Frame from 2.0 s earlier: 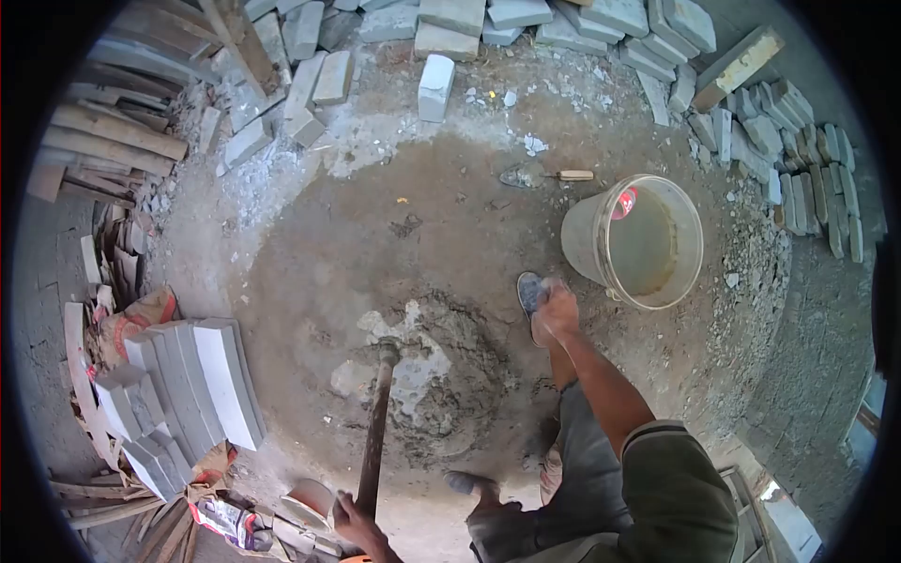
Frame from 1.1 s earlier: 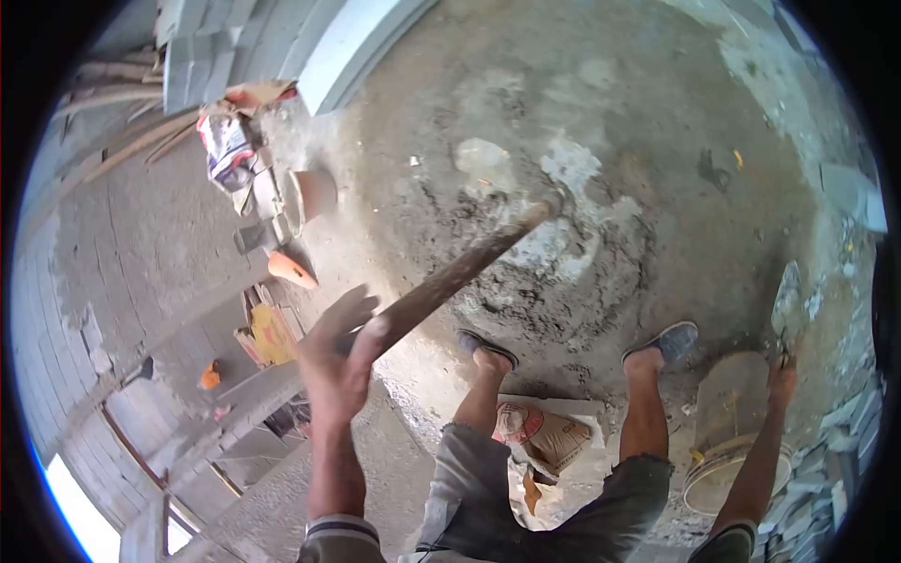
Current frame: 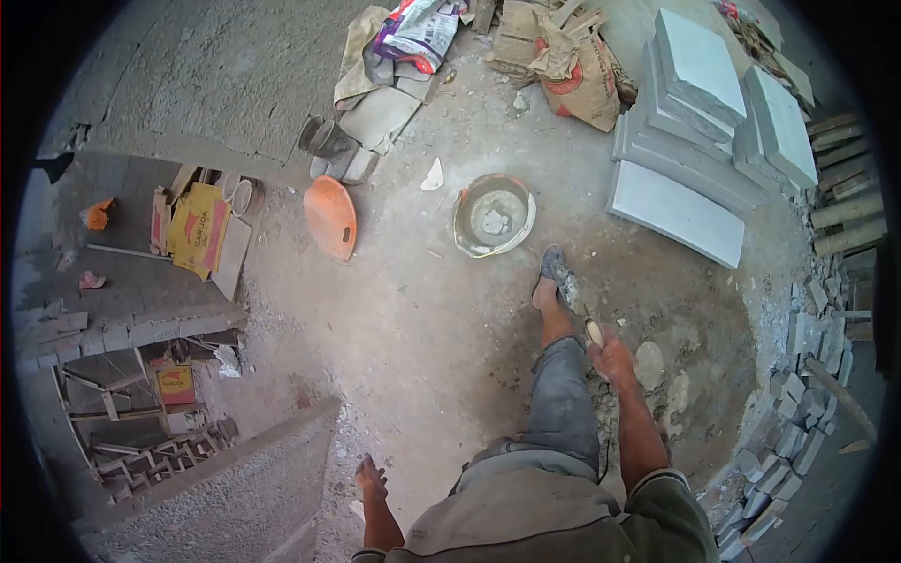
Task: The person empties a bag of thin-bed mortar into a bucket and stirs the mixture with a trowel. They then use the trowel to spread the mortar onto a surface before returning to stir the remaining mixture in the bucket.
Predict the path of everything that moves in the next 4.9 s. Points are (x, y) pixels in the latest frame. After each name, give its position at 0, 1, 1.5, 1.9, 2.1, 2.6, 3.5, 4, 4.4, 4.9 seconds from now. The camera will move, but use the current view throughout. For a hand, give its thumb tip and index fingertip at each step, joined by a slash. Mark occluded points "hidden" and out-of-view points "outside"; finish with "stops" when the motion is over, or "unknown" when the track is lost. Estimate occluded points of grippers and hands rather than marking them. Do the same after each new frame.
steel trowel with wooden handle: (577, 303) (492, 228) (505, 223) (516, 218) (527, 203) (507, 219) (487, 221) (518, 207) (523, 226) (536, 201)
orange mortar bucket: (494, 215) (494, 215) (496, 218) (499, 221) (498, 221) (500, 224) (507, 232) (508, 232) (507, 232) (503, 225)
left hand: (366, 455)/(365, 459) (443, 226)/(439, 232) (451, 206)/(449, 214) (451, 205)/(450, 217) (451, 204)/(450, 215) (451, 206)/(452, 217) (452, 213)/(450, 228) (450, 211)/(448, 224) (448, 207)/(448, 221) (441, 189)/(442, 202)
right hand: (592, 347)/(601, 333) (488, 248)/(495, 254) (501, 236)/(512, 226) (507, 224)/(517, 222) (518, 210)/(524, 201) (505, 235)/(507, 225) (499, 216)/(489, 217) (514, 209)/(515, 201) (517, 232)/(521, 222) (518, 197)/(528, 191)

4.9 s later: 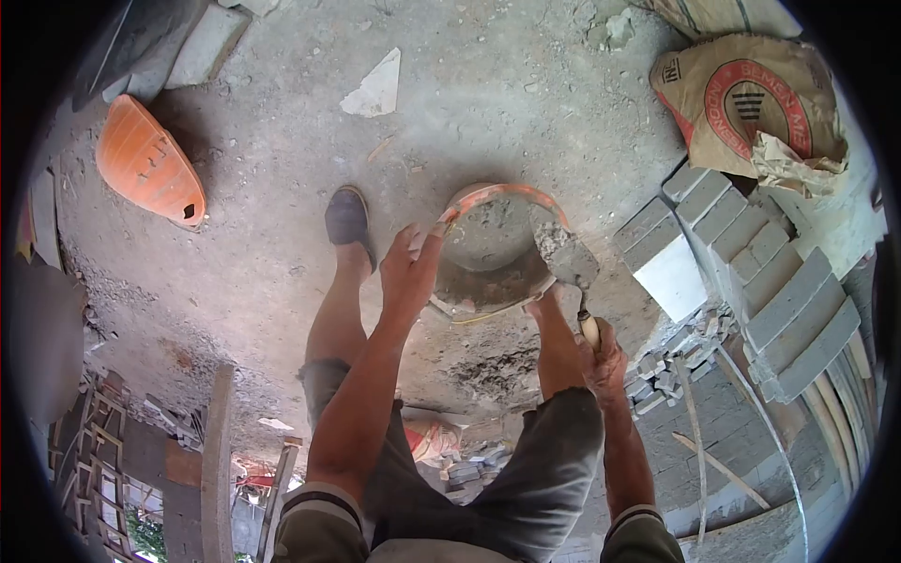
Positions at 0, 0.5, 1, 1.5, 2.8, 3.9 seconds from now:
steel trowel with wooden handle: (574, 273) (553, 130) (530, 136) (514, 136) (531, 256) (485, 95)
left hand: (438, 234)/(419, 227) (427, 135)/(399, 122) (448, 115)/(424, 111) (460, 126)/(438, 116) (503, 257)/(482, 241) (434, 132)/(410, 106)
right hand: (579, 336)/(592, 320) (571, 176)/(578, 164) (552, 178)/(558, 167) (540, 176)/(545, 163) (570, 304)/(574, 283) (525, 127)/(527, 109)

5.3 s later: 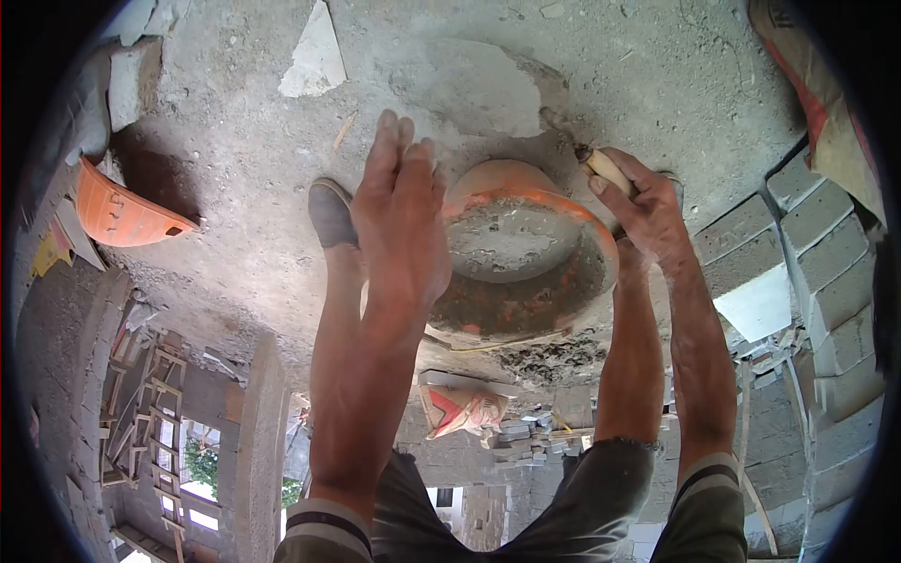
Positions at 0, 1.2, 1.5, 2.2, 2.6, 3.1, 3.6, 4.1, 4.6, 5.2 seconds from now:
steel trowel with wooden handle: (532, 107) (628, 123) (590, 101) (533, 124) (495, 117) (484, 105) (509, 93) (591, 311) (537, 261) (494, 306)
left hand: (417, 147)/(394, 122) (355, 198)/(330, 177) (400, 132)/(372, 118) (400, 121)/(385, 82) (415, 125)/(397, 90) (432, 109)/(415, 77) (351, 185)/(317, 149) (386, 324)/(355, 286) (349, 351)/(320, 301) (405, 367)/(366, 319)
right hand: (593, 185)/(593, 157) (652, 225)/(666, 205) (637, 172)/(653, 151) (601, 140)/(607, 120) (551, 133)/(566, 117) (539, 125)/(548, 101) (592, 142)/(602, 112) (605, 408)/(631, 392) (522, 323)/(539, 312) (474, 343)/(484, 333)

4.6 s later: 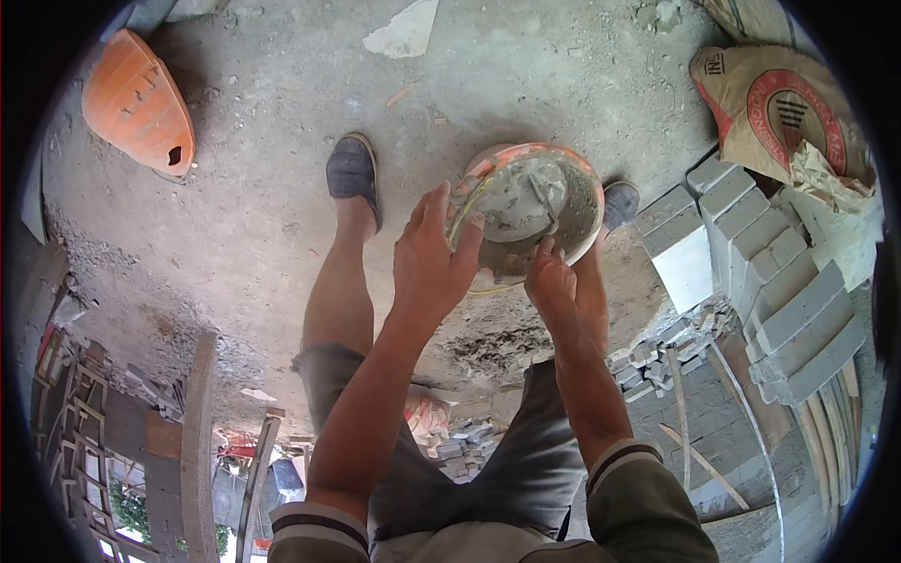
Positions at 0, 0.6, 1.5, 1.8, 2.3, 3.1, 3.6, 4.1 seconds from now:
steel trowel with wooden handle: (546, 211) (518, 242) (525, 237) (533, 226) (529, 213) (531, 213) (526, 221) (560, 226)
left hand: (472, 222)/(437, 184) (499, 251)/(476, 205) (509, 241)/(482, 201) (506, 236)/(476, 198) (508, 233)/(474, 196) (499, 222)/(464, 190) (498, 211)/(463, 186) (502, 215)/(465, 189)
right hand: (535, 260)/(546, 252) (503, 273)/(504, 270) (527, 299)/(533, 284) (550, 233)/(537, 235) (529, 268)/(541, 252) (537, 276)/(543, 260) (545, 229)/(527, 228) (550, 270)/(552, 263)

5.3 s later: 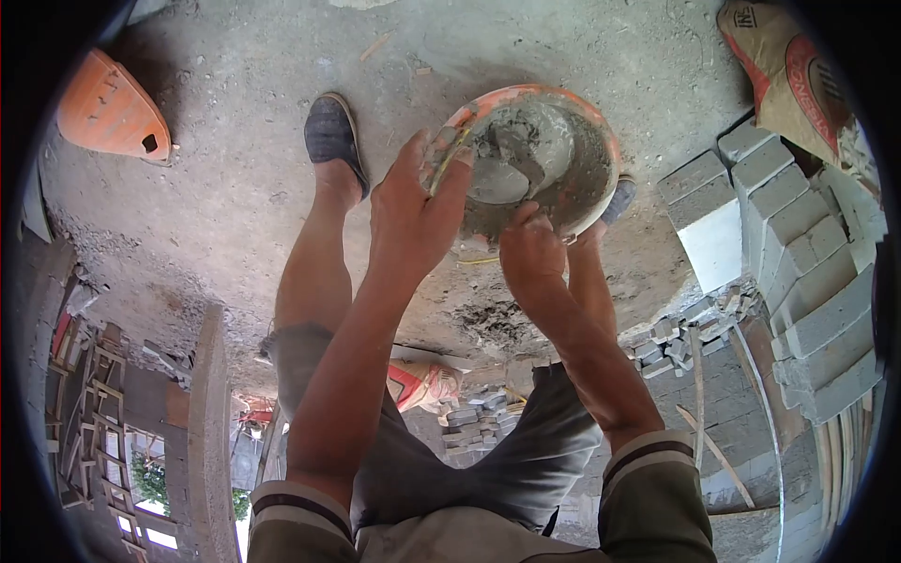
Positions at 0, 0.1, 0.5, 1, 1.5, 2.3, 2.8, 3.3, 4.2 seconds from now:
steel trowel with wooden handle: (525, 165) (532, 178) (537, 140) (548, 210) (521, 184) (533, 188) (532, 188) (522, 212) (509, 174)
right hand: (520, 230)/(537, 216) (541, 248)/(553, 228) (545, 214)/(552, 196) (560, 240)/(567, 221) (524, 256)/(535, 229) (537, 256)/(546, 241) (524, 227)/(518, 228) (517, 266)/(527, 255) (503, 244)/(519, 228)

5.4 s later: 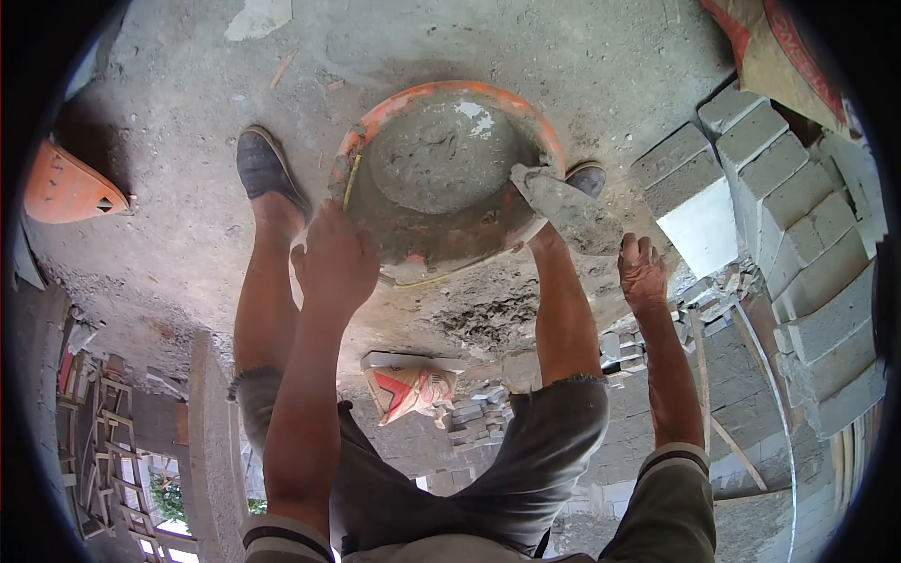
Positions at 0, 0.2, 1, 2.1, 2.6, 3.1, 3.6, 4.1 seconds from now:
steel trowel with wooden handle: (586, 224) (633, 238) (644, 248) (443, 175) (483, 157) (444, 200) (471, 204) (466, 201)
orange mortar bucket: (446, 180) (447, 180) (446, 182) (389, 191) (410, 179) (412, 183) (422, 179) (432, 183)
left hand: (358, 230)/(324, 201) (364, 228)/(326, 200) (372, 230)/(325, 200) (318, 224)/(297, 201) (329, 222)/(306, 197) (327, 216)/(309, 193) (317, 204)/(302, 187) (313, 196)/(294, 182)
right hand: (626, 252)/(628, 243) (644, 288)/(654, 276) (638, 314)/(647, 304) (460, 262)/(471, 229) (481, 215)/(500, 203) (442, 233)/(446, 249) (477, 280)/(498, 258) (477, 282)/(492, 262)

